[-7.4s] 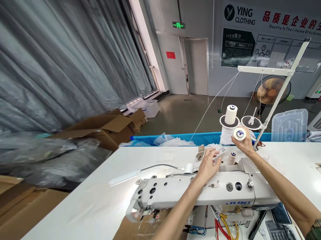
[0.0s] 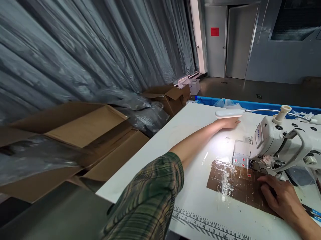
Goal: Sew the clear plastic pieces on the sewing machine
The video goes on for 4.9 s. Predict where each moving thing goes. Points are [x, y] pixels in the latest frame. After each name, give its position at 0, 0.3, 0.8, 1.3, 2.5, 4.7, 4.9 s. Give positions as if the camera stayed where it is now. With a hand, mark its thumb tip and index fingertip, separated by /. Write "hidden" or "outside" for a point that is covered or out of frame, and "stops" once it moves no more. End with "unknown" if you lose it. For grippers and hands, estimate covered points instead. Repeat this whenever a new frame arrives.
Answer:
clear plastic piece: hidden hidden hidden hidden [243, 232] [251, 185] [250, 184]
left hand: [240, 122]/[240, 119] [229, 125]/[227, 125] [229, 126]/[228, 121] [203, 143]/[198, 146] outside/[221, 235] [240, 212]/[251, 184] [241, 213]/[246, 176]
right hand: [263, 182]/[256, 181] [260, 189]/[252, 191] [260, 191]/[252, 190] [257, 193]/[251, 192] [244, 231]/[239, 195] [264, 175]/[268, 181] [265, 178]/[262, 179]

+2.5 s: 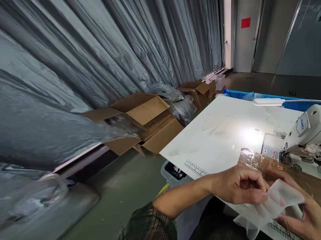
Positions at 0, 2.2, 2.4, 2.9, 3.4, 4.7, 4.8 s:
clear plastic piece: [275, 203] [280, 174] [279, 173] [268, 167] stops
left hand: [272, 197]/[257, 195] [268, 192]/[281, 173] [269, 194]/[275, 165] [273, 156]/[267, 155] [264, 164]/[263, 152] stops
right hand: [272, 208]/[267, 179] [295, 170]/[299, 177] [297, 172]/[293, 173] [283, 168]/[275, 159] [282, 173]/[272, 164] [292, 177]/[277, 168] [290, 181]/[274, 174]

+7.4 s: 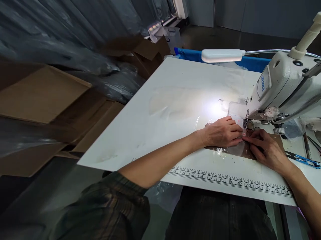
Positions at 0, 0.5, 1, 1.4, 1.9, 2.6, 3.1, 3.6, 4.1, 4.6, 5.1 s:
clear plastic piece: [236, 139] [237, 135] [238, 132] [240, 133] [239, 136] [237, 140] [241, 136] [240, 138] [240, 138] [238, 135] [237, 131]
left hand: [241, 139]/[239, 137] [240, 139]/[240, 132] [239, 133]/[241, 125] [237, 141]/[238, 140] [238, 136]/[237, 138] [237, 139]/[238, 141] [240, 134]/[240, 135] [240, 140]/[241, 142] [240, 141]/[237, 143] [237, 145]/[235, 143] [236, 145]/[240, 139]
right hand: [251, 144]/[240, 139] [250, 141]/[242, 133] [253, 140]/[243, 133] [257, 137]/[248, 133] [243, 143]/[241, 140] [241, 148]/[240, 142] [256, 131]/[255, 133] [253, 137]/[243, 130] [252, 137]/[244, 131] [250, 140]/[241, 133] [247, 138]/[243, 129]

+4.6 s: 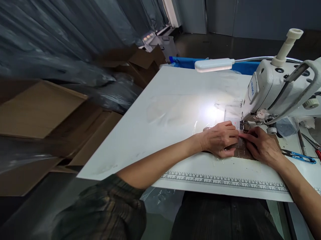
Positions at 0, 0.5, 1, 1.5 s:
clear plastic piece: [236, 137] [234, 133] [233, 127] [232, 122]
left hand: [235, 146]/[233, 144] [234, 147]/[237, 140] [235, 143]/[238, 134] [235, 143]/[238, 130]
right hand: [247, 140]/[239, 134] [244, 138]/[240, 130] [246, 139]/[239, 132] [253, 137]/[245, 132]

